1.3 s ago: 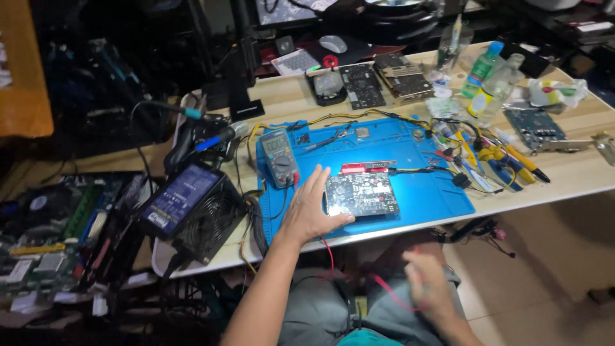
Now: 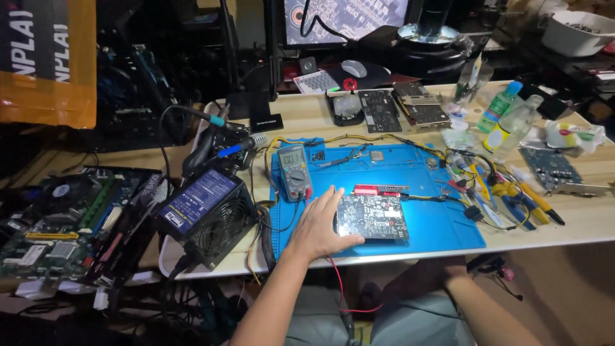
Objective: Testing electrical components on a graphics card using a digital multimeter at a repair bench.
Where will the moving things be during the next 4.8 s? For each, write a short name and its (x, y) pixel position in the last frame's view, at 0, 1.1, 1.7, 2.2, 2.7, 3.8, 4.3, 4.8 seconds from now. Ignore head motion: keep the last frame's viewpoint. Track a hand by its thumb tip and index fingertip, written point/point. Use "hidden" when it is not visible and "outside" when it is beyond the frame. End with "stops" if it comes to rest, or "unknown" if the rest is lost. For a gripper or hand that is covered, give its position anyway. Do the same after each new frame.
red multimeter probe with lead: (370, 309) (369, 303) (365, 306) (366, 295) (375, 293) (375, 303) (379, 297) (381, 297)
right hand: (420, 267)/(421, 257) (409, 287)/(412, 275) (406, 263)/(410, 271) (427, 273)/(427, 277) (425, 263)/(427, 275) (433, 265)/(431, 276) (427, 268)/(431, 277) (420, 268)/(433, 277)

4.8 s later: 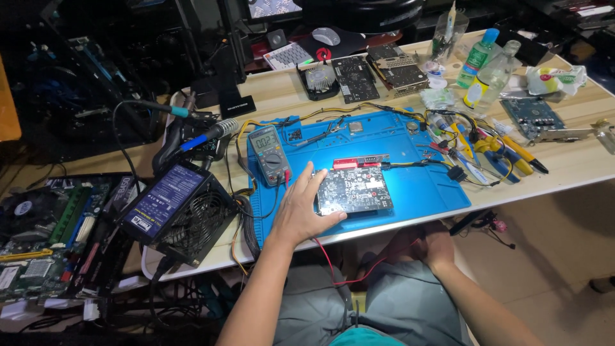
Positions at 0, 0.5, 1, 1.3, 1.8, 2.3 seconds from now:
red multimeter probe with lead: (375, 265) (374, 265) (375, 265) (374, 264) (374, 265) (352, 277)
right hand: (410, 233)/(423, 239) (412, 232)/(423, 241) (410, 227)/(425, 239) (413, 233)/(425, 243) (411, 227)/(423, 238) (385, 235)/(402, 243)

